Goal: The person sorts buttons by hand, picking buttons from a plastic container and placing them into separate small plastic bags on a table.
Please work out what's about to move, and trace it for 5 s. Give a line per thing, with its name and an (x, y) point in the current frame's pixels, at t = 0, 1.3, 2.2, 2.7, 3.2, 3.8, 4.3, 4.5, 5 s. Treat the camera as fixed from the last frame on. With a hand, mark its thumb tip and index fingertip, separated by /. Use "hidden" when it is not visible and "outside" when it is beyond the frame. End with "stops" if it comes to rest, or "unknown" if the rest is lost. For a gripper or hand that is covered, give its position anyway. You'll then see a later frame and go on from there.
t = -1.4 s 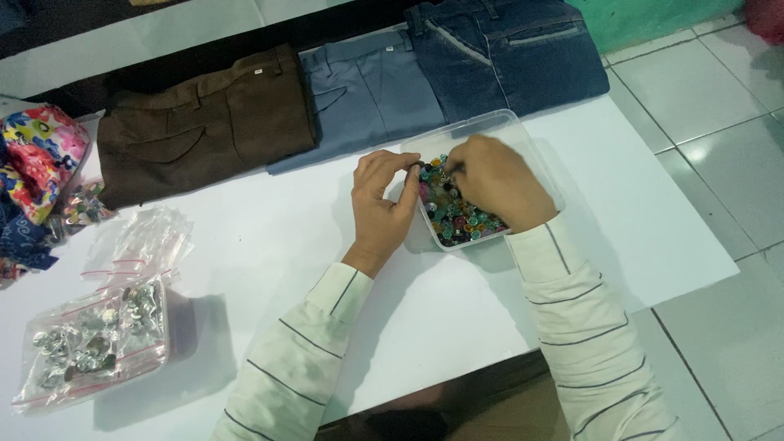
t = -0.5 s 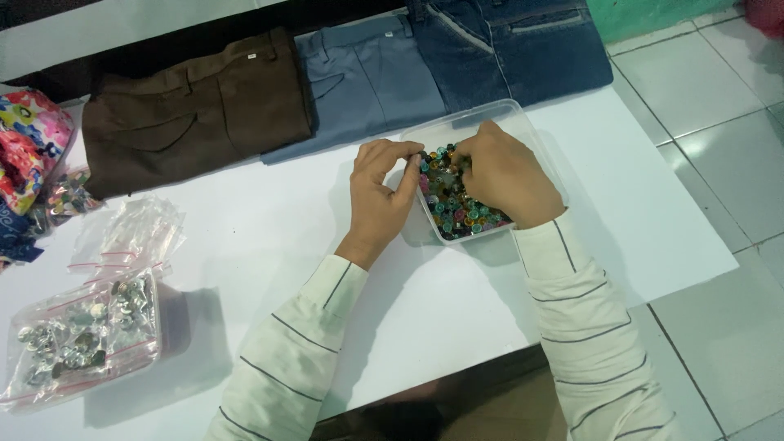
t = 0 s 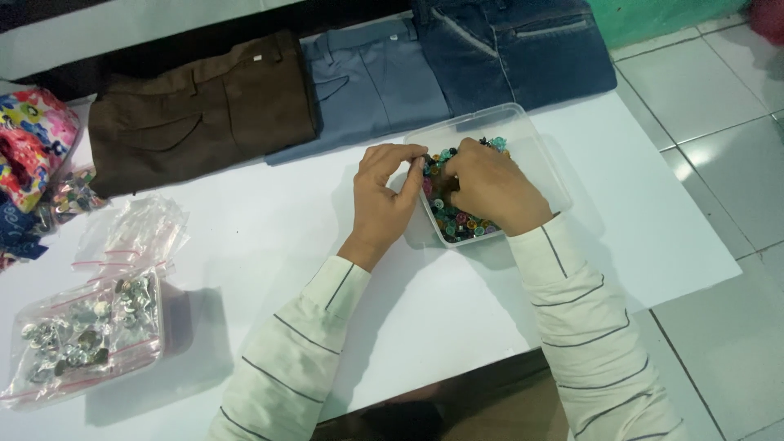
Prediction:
right hand: (455, 193)/(451, 181) (446, 156)/(436, 156) (485, 164)/(475, 149) (473, 173)/(465, 151) (464, 184)/(453, 171) (478, 164)/(475, 156) (481, 163)/(474, 158) (481, 169)/(473, 163) (465, 152)/(454, 151)

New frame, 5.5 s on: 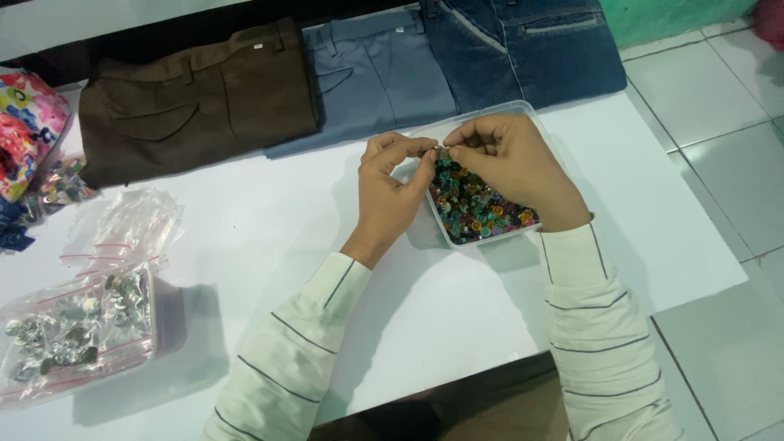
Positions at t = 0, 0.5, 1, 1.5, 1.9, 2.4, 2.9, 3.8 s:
dark round button: (436, 149) (428, 150) (387, 167) (339, 203) (340, 194) (339, 197) (333, 199) (323, 215)
dark round button: (446, 151) (437, 151) (392, 169) hidden hidden hidden (340, 197) (329, 214)
left hand: (429, 153)/(436, 144) (432, 156)/(431, 143) (388, 174)/(388, 163) (327, 211)/(327, 201) (329, 212)/(326, 203) (319, 216)/(321, 208) (311, 213)/(315, 200) (311, 205)/(313, 190)
right hand: (451, 153)/(444, 144) (443, 155)/(432, 147) (397, 169)/(387, 160) (344, 253)/(337, 229) (338, 216)/(335, 207) (330, 214)/(330, 212) (333, 209)/(331, 205) (331, 231)/(321, 203)

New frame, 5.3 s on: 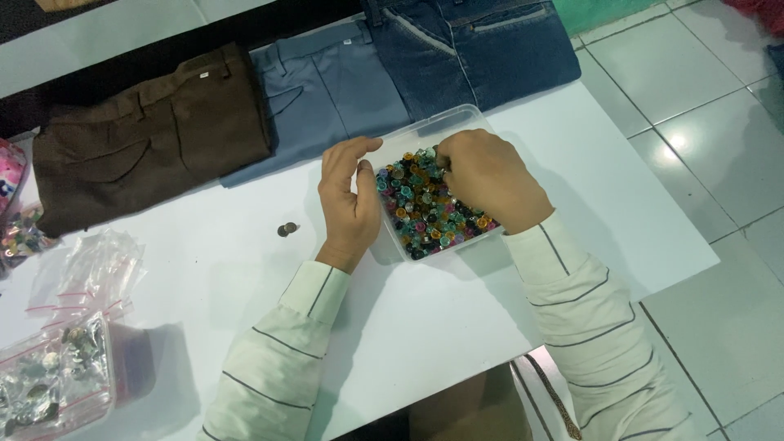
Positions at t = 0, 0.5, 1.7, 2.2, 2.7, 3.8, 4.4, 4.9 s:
left hand: (358, 165)/(381, 140) (358, 165)/(382, 143) (356, 166)/(376, 144) (357, 167)/(378, 145) (357, 166)/(378, 145) (386, 156)/(393, 150) stops
right hand: (452, 174)/(445, 163) (430, 183)/(418, 173) (440, 173)/(431, 172) (437, 179)/(429, 162) (444, 184)/(437, 171) (415, 179)/(404, 176) (430, 184)/(416, 170) (430, 200)/(419, 187)

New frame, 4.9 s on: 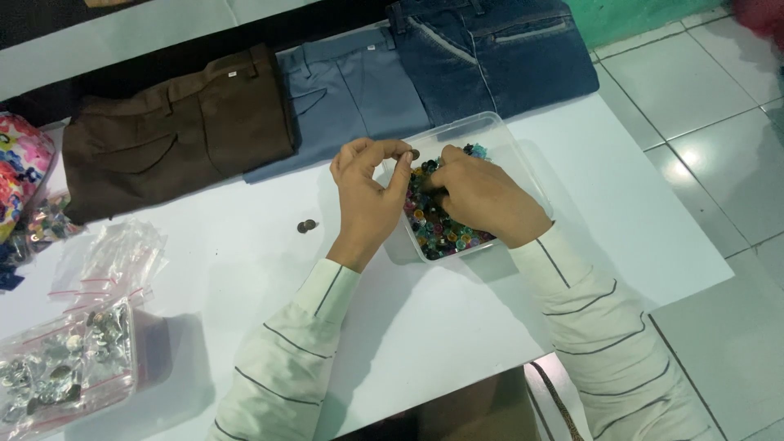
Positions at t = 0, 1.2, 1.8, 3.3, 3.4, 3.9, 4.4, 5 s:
brown round button: (414, 154) (417, 154) (418, 156) (313, 245) (313, 246) (305, 246) stops
dark metal button: hidden (425, 154) (423, 155) (312, 244) (312, 245) (317, 245) (317, 239) (313, 235)
left hand: (408, 152)/(412, 149) (407, 154)/(412, 151) (413, 161)/(416, 158) (303, 261)/(303, 251) (301, 261)/(302, 251) (289, 243)/(293, 230) (286, 257)/(281, 239) outside
right hand: (448, 202)/(436, 188) (431, 161)/(423, 148) (430, 161)/(421, 155) (315, 251)/(307, 245) (314, 251)/(307, 243) (314, 231)/(307, 228) (322, 240)/(308, 225) (316, 244)/(309, 225)

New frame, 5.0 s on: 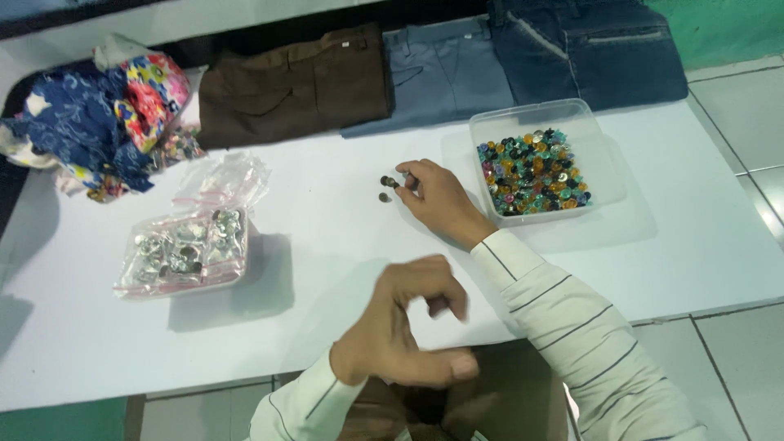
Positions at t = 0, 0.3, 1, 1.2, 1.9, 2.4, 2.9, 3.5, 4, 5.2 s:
left hand: (470, 363)/(458, 322) (414, 406)/(483, 383) (436, 166)/(439, 168) (424, 105)/(433, 95) (473, 135)/(492, 126) (473, 137)/(492, 126) (474, 137)/(492, 128) (497, 137)/(498, 120) (487, 128)/(493, 122) (489, 129)/(494, 121)
right hand: (400, 190)/(396, 173) (396, 191)/(392, 172) (398, 191)/(403, 193) (421, 148)/(444, 164) (528, 149)/(526, 159) (513, 156)/(507, 147) (507, 142)/(506, 156) (512, 131)/(506, 139) (508, 154)/(497, 148) (514, 152)/(510, 158)

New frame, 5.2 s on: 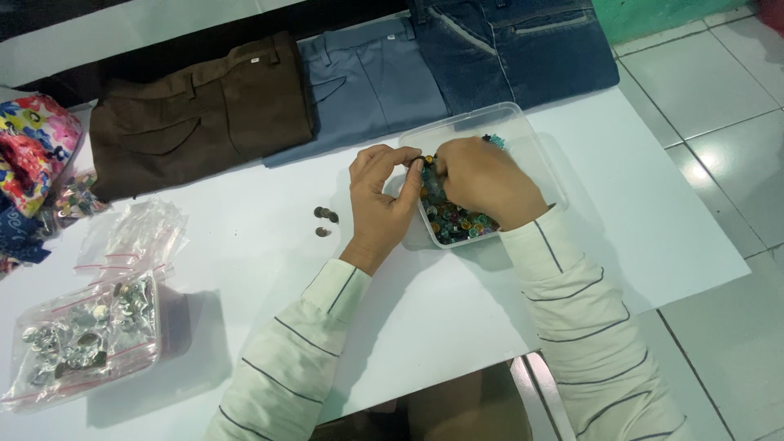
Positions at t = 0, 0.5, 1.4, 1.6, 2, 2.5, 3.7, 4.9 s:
bronze round button: (421, 158) (423, 161) (418, 161) (421, 161) (405, 161) (357, 197) (326, 251) (326, 251)
bronze round button: hidden hidden (430, 153) (427, 155) (413, 155) (362, 194) (334, 251) (334, 251)
left hand: (417, 162)/(421, 152) (417, 163)/(421, 154) (414, 165)/(419, 150) (414, 166)/(420, 153) (403, 166)/(406, 154) (354, 205)/(355, 196) (309, 254)/(312, 243) (315, 246)/(316, 243)
right hand: (451, 174)/(449, 179) (441, 187)/(447, 197) (443, 156)/(441, 162) (439, 157)/(434, 164) (424, 155)/(417, 162) (369, 197)/(371, 200) (338, 240)/(331, 233) (335, 239)/(328, 238)

